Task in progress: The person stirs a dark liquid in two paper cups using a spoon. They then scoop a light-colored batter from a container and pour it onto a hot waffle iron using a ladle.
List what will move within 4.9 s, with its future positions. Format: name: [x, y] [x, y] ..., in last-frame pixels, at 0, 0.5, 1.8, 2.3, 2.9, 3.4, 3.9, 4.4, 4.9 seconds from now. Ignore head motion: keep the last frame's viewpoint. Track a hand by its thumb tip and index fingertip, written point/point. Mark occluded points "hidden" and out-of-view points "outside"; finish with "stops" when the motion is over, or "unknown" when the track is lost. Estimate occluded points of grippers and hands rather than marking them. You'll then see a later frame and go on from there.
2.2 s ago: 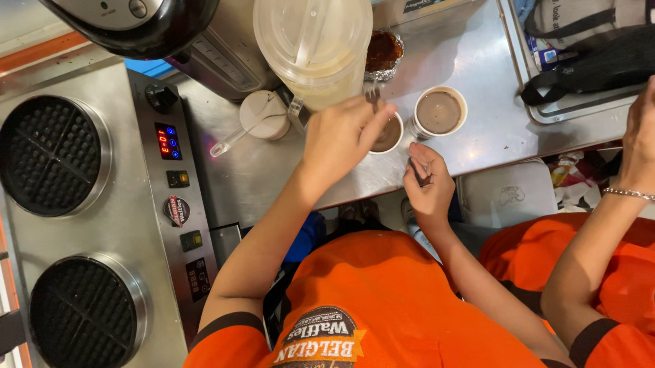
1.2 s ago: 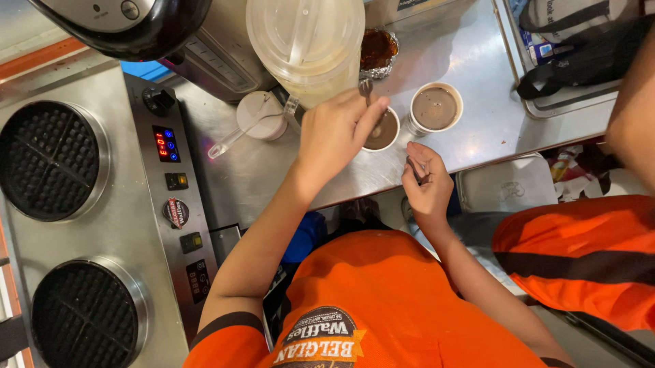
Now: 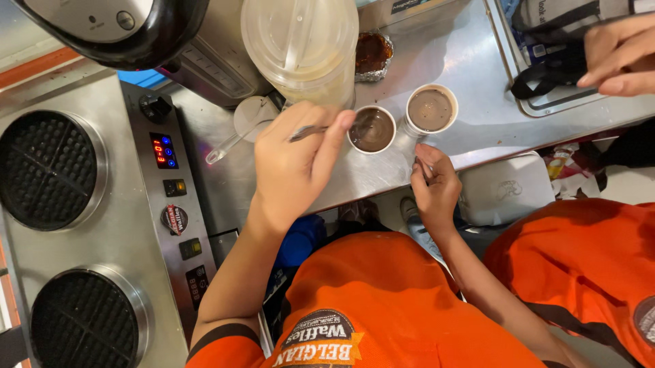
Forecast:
metal fork-like stirring utensil: [325, 128] [370, 90] [450, 57] [448, 52] [447, 56] [449, 54] [448, 50] [452, 61] [445, 139]
paper cup of chocolate drink: [372, 131] [372, 131] [372, 131] [372, 131] [384, 184] [431, 198] [482, 174] [487, 194] [435, 313]
paper cup of chocolate drink: [430, 110] [430, 110] [440, 114] [434, 226] stops
left hand: [350, 115]/[339, 128] [384, 87]/[377, 97] [467, 60]/[440, 65] [463, 56]/[435, 62] [463, 61]/[436, 68] [465, 62]/[436, 69] [461, 63]/[432, 71] [465, 81]/[439, 86] [458, 147]/[431, 150]
right hand: [415, 167]/[422, 149] [431, 153]/[460, 129] [407, 121]/[437, 89] [415, 143]/[440, 113] [353, 166]/[382, 130] [393, 173]/[424, 142] [436, 158]/[475, 136] [439, 168]/[482, 146] [397, 226]/[430, 203]

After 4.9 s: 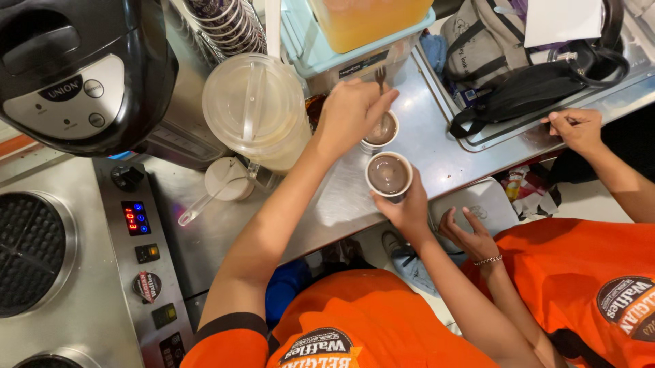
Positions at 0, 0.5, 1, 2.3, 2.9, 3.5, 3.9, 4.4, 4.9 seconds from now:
metal fork-like stirring utensil: [382, 92] [382, 90] [380, 83] [378, 73] [355, 99] [330, 122] [300, 159] [326, 139] [329, 145]
paper cup of chocolate drink: [389, 176] [363, 183] [340, 182] [344, 176] [348, 171] [347, 167] [340, 167] [348, 166] [348, 163]
left hand: [394, 94]/[375, 106] [396, 94]/[379, 107] [393, 85]/[378, 99] [390, 80]/[375, 93] [368, 97]/[364, 94] [344, 120]/[342, 112] [314, 152]/[310, 158] [341, 143]/[326, 154] [341, 143]/[328, 150]
right hand: [372, 191]/[394, 162] [353, 200]/[372, 166] [331, 200]/[346, 162] [334, 193]/[350, 157] [336, 187]/[353, 151] [333, 185]/[349, 147] [331, 186]/[345, 147] [332, 185]/[345, 144] [350, 186]/[371, 132]

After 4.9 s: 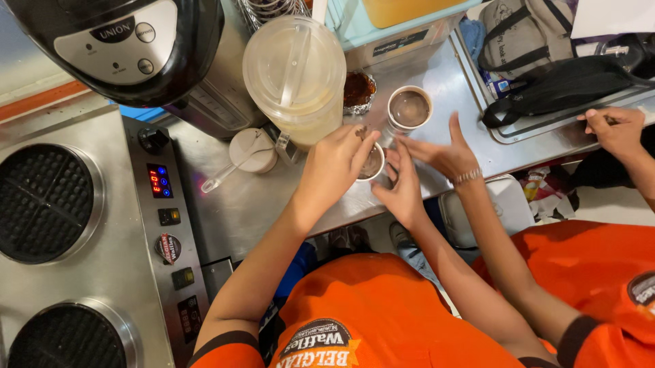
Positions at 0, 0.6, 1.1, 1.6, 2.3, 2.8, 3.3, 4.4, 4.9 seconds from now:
metal fork-like stirring utensil: [362, 138] [368, 132] [376, 134] [380, 129] [382, 121] [386, 122] [392, 123] [395, 130] [393, 123]
paper cup of chocolate drink: [370, 163] [374, 164] [378, 165] [382, 163] stops
left hand: [375, 138]/[360, 143] [382, 134]/[367, 140] [388, 135]/[369, 142] [392, 132]/[374, 140] [393, 128]/[372, 139] [396, 131]/[376, 138] [402, 131]/[387, 133] [403, 133]/[384, 139] [402, 127]/[388, 132]
right hand: [369, 185]/[399, 136] [355, 183]/[381, 141] [357, 177]/[381, 142] [362, 176]/[388, 142] [363, 176]/[390, 143] [363, 175]/[392, 143] [367, 177]/[399, 143] stops

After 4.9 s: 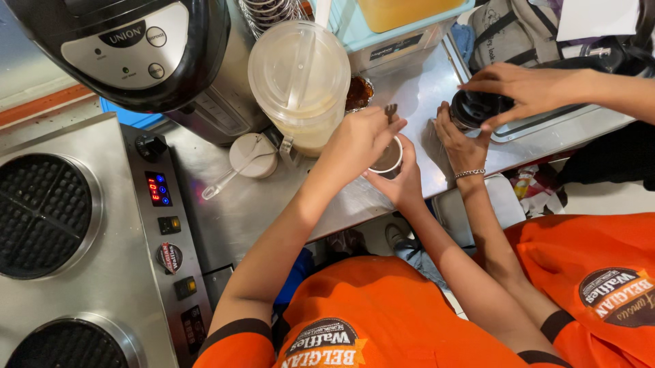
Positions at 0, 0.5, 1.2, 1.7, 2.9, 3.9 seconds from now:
metal fork-like stirring utensil: [390, 118] [389, 118] [379, 121] [331, 168] [305, 236] [594, 346]
paper cup of chocolate drink: [386, 157] [385, 157] [387, 157] [384, 156] [407, 207] [407, 207]
left hand: [400, 122]/[385, 127] [400, 120]/[380, 128] [390, 129]/[377, 129] [356, 156]/[354, 160] [301, 232]/[313, 225] [574, 352]/[563, 341]
right hand: [363, 171]/[391, 133] [363, 171]/[391, 131] [361, 167]/[390, 133] [360, 167]/[390, 134] [416, 262]/[431, 234] outside

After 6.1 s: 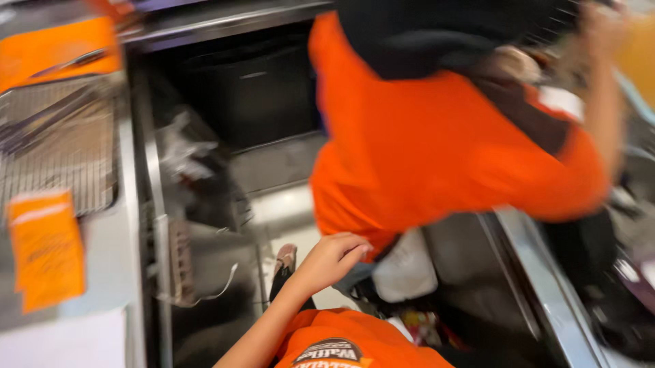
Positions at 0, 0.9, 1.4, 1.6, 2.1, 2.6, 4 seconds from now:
clear plastic batter pitcher: [430, 28] [430, 28] [430, 28] [430, 28] [408, 20] [378, 4] [307, 34]
left hand: [363, 248]/[367, 248] [223, 71]/[229, 75] [343, 7]/outside [381, 16]/outside [367, 1]/[353, 8] outside [275, 23]/[259, 17]
right hand: [604, 244]/[654, 222] [234, 157]/[232, 142] [239, 106]/[244, 95] [246, 93]/[256, 84] [289, 56]/[300, 49] [302, 8]/outside outside

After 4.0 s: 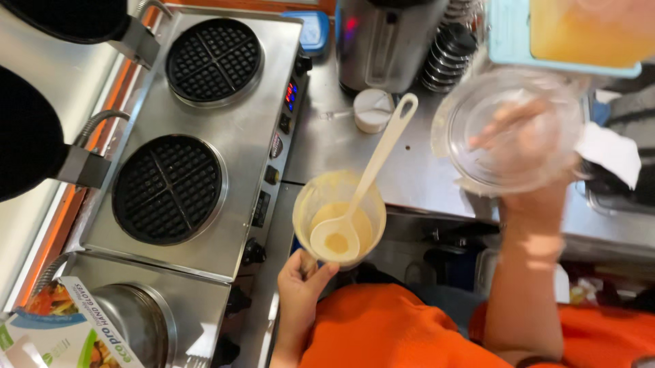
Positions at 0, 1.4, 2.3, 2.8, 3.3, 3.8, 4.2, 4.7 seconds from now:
clear plastic batter pitcher: [339, 218] [244, 357] outside outside outside stops
white plastic ladle: [363, 184] outside outside outside outside outside outside outside
left hand: [335, 262]/[309, 277] outside outside outside outside outside outside outside
right hand: [514, 139]/[489, 127] [243, 344]/[211, 347] outside outside [92, 362]/outside [48, 324]/[41, 329] outside outside

